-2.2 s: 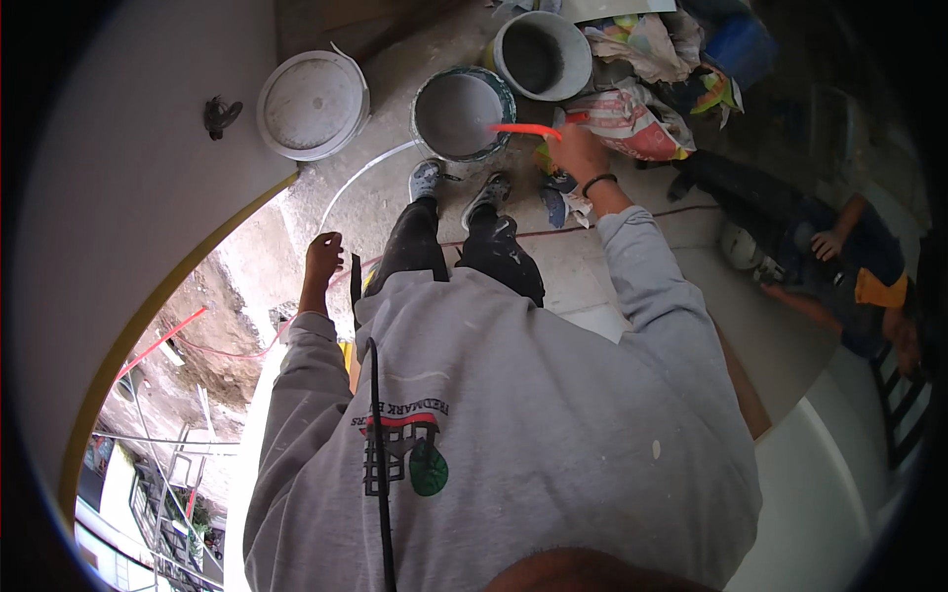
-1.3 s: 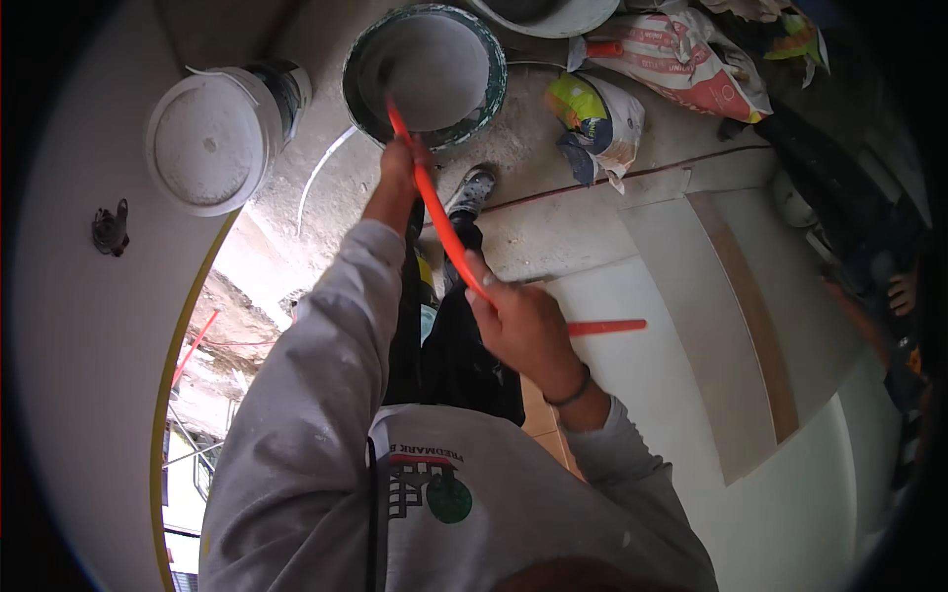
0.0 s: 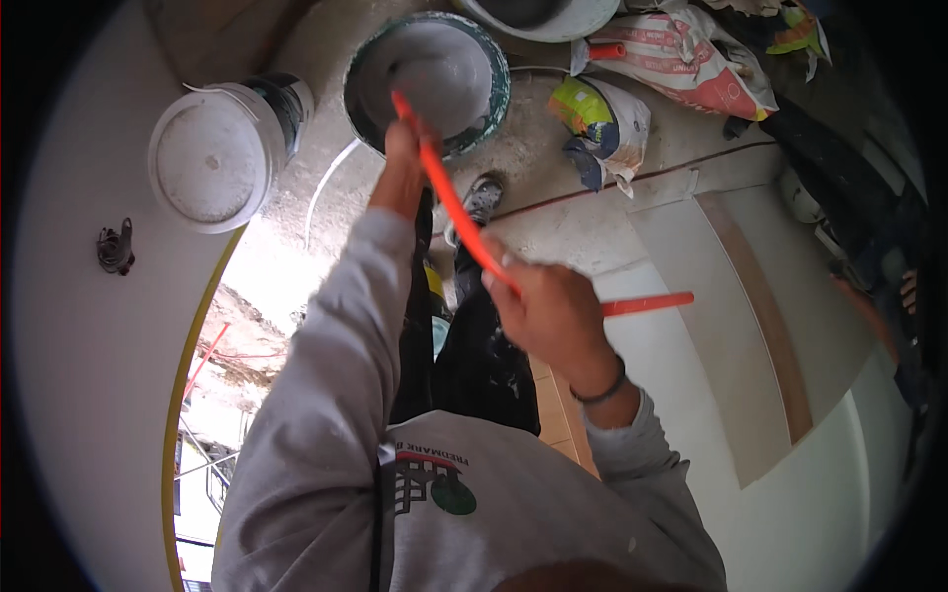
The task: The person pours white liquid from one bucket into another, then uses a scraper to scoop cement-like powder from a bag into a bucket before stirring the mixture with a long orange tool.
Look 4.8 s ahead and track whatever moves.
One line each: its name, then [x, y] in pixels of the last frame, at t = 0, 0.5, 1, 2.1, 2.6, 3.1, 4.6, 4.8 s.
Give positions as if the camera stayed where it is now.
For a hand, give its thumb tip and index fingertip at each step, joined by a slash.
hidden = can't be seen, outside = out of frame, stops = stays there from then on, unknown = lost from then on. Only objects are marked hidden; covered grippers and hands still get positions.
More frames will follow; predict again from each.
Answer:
long orange stirring pipe: [464, 228] [454, 245] [475, 255] [483, 213] [458, 233] [448, 254] [552, 206] [475, 229]
left hand: [425, 111]/[428, 116] [425, 126]/[428, 133] [434, 134]/[439, 142] [445, 104]/[445, 109] [423, 116]/[425, 121] [416, 128]/[423, 133] [472, 110]/[475, 118] [432, 110]/[438, 119]
right hand: [501, 274]/[498, 231] [493, 293]/[487, 251] [502, 304]/[500, 261] [508, 267]/[508, 227] [484, 281]/[486, 247] [474, 295]/[477, 271] [578, 254]/[573, 209] [531, 268]/[518, 225]

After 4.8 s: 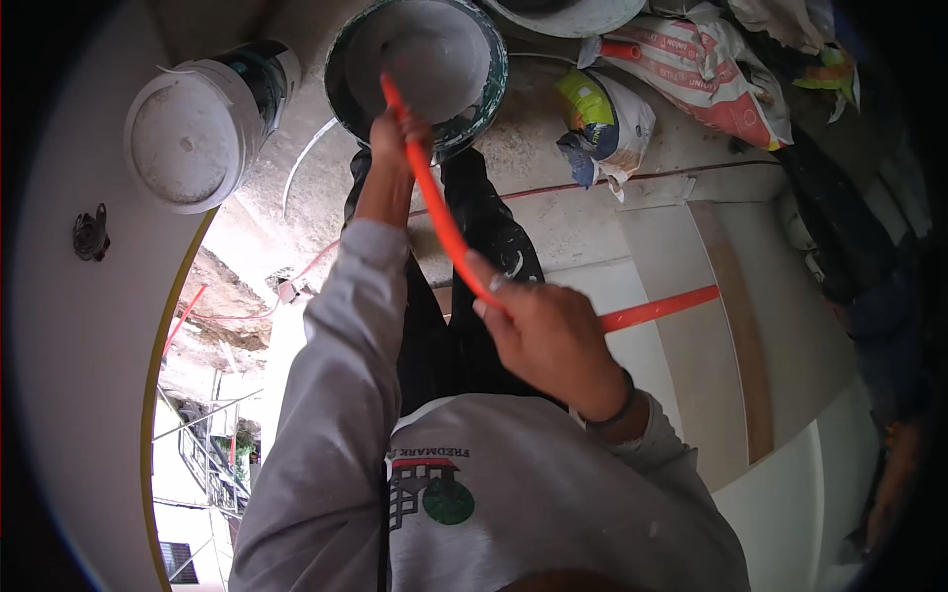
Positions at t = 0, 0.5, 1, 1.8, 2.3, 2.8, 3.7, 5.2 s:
long orange stirring pipe: [450, 238] [434, 260] [497, 251] [501, 260] [538, 215] [503, 209] [535, 166] [561, 107]
left hand: [422, 96]/[427, 106] [412, 122]/[417, 127] [451, 119]/[454, 125] [442, 115]/[450, 122] [463, 92]/[467, 97] [446, 75]/[449, 84] [464, 75]/[472, 80] [491, 71]/[498, 69]
right hand: [500, 302]/[492, 254] [458, 333]/[456, 287] [501, 316]/[505, 271] [518, 311]/[512, 267] [536, 287]/[535, 246] [504, 283]/[505, 233] [501, 250]/[507, 190] [523, 161]/[524, 121]

